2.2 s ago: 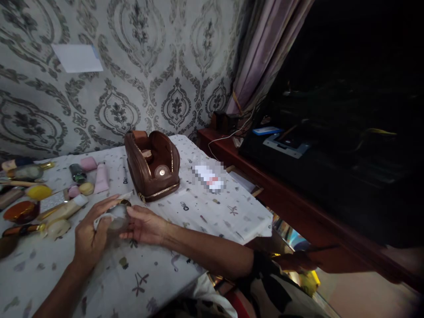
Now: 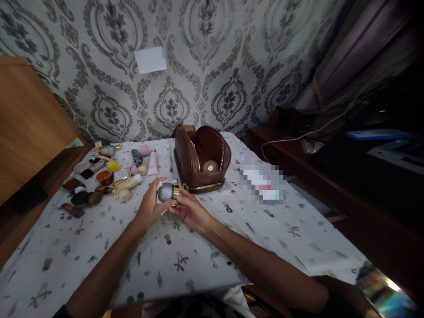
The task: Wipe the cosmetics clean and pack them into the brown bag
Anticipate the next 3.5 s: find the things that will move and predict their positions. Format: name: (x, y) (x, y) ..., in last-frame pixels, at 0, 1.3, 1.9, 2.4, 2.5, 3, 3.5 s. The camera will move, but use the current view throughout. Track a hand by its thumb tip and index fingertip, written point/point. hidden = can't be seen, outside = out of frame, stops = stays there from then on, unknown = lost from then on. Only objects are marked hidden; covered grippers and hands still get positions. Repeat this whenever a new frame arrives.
frosted jar with gold lid: (168, 192) (176, 195) (177, 202) (173, 196) (172, 194) (171, 196) (202, 122)
white wipe: (159, 190) (161, 207) (173, 195) (164, 203) (164, 207) (159, 206) (170, 206)
left hand: (172, 197)/(166, 180) (165, 185)/(164, 183) (174, 200)/(181, 194) (177, 202)/(173, 180) (173, 199)/(170, 180) (156, 188)/(158, 184) (170, 195)/(171, 191)
right hand: (176, 197)/(175, 190) (168, 205)/(178, 185) (172, 200)/(175, 193) (183, 189)/(173, 189) (181, 191)/(173, 187) (173, 203)/(177, 195) (196, 129)/(206, 121)

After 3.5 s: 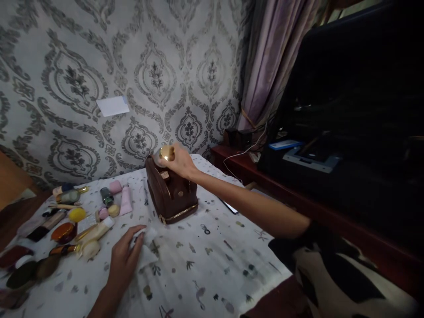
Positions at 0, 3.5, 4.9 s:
frosted jar with gold lid: (164, 155) hidden (167, 182)
frosted jar with gold lid: (69, 197) (66, 195) (149, 258)
left hand: (142, 234)/(144, 229) (79, 190)/(64, 193) (145, 246)/(156, 235)
right hand: (159, 162)/(167, 153) (138, 264)/(124, 276) (148, 230)/(145, 235)

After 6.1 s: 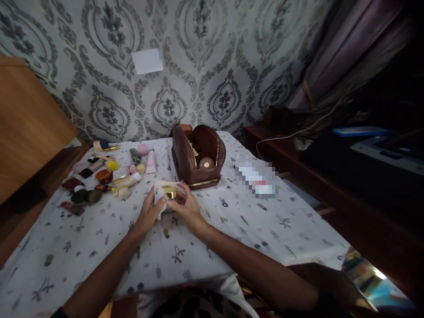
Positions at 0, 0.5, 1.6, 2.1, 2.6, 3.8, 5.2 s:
frosted jar with gold lid: (169, 194) (163, 197) (167, 197) (164, 202) (167, 192) (167, 197) (173, 205)
white wipe: (160, 198) (150, 193) (158, 204) (156, 206) (158, 209) (149, 199) (168, 210)
left hand: (166, 194)/(167, 186) (151, 186)/(153, 185) (168, 204)/(167, 194) (157, 188)/(162, 195) (155, 192)/(163, 196) (157, 192)/(160, 187) (173, 208)/(177, 190)
right hand: (166, 201)/(175, 184) (169, 195)/(166, 194) (175, 185)/(161, 196) (163, 200)/(168, 197) (168, 197)/(171, 190) (162, 205)/(173, 191) (168, 209)/(169, 196)

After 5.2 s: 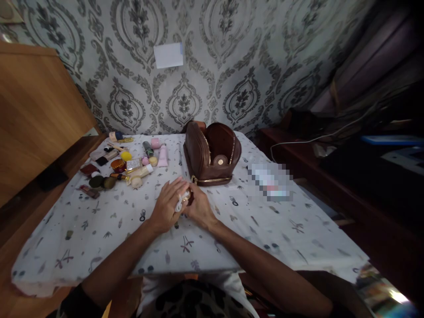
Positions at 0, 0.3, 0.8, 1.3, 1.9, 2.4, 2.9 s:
frosted jar with gold lid: (185, 198) (182, 198) (176, 198) (219, 133) (210, 147) (211, 149) (213, 150)
white wipe: (181, 201) (188, 206) (160, 205) (172, 207) (172, 207) (174, 210) (176, 211)
left hand: (185, 201)/(191, 183) (192, 206)/(197, 186) (170, 176)/(179, 180) (183, 183)/(187, 191) (184, 186)/(184, 191) (187, 189)/(187, 196) (187, 191)/(188, 198)
right hand: (179, 201)/(181, 189) (178, 208)/(176, 200) (169, 210)/(173, 187) (210, 141)/(226, 125) (204, 150)/(208, 145) unknown

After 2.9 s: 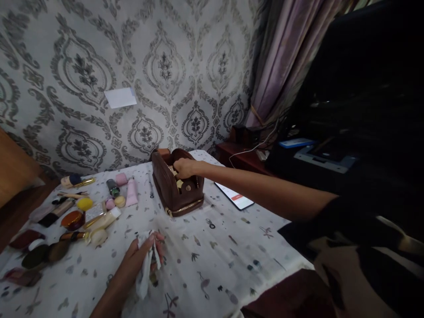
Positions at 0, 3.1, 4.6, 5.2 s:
white wipe: (147, 264) hidden (141, 243) (144, 233)
round pale pink compact: (40, 213) hidden (148, 240) (153, 223)
left hand: (157, 233)/(162, 239) (55, 210)/(50, 201) (137, 217)/(147, 217) (158, 240)/(142, 210)
right hand: (171, 176)/(176, 172) (143, 253)/(135, 260) (145, 232)/(140, 227) (155, 215)/(146, 220)

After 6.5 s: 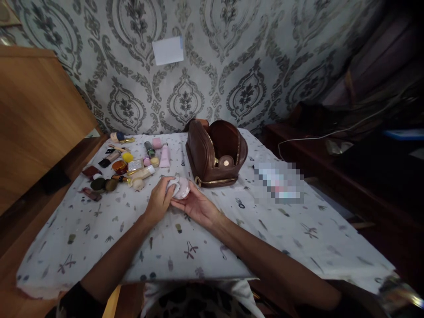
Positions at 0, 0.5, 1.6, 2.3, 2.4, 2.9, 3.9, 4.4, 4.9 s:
white wipe: (174, 187) (171, 185) (179, 205) (177, 202) (169, 186) (193, 194) (176, 191) (173, 193) (171, 191)
round pale pink compact: (181, 188) (187, 180) (188, 179) (191, 177) (191, 177) hidden hidden (178, 191) (179, 192)
left hand: (174, 185)/(176, 181) (165, 183)/(167, 172) (177, 201)/(180, 200) (172, 193)/(173, 197) (166, 184)/(167, 187) (185, 196)/(189, 183) (175, 186)/(177, 174) (177, 192)/(178, 178) (166, 181)/(174, 181)
right hand: (187, 181)/(180, 180) (197, 174)/(186, 177) (200, 171)/(186, 173) (201, 171)/(189, 172) (202, 171)/(190, 171) (186, 184)/(185, 182) (185, 188)/(181, 181) (185, 186)/(182, 187) (176, 197)/(179, 178)

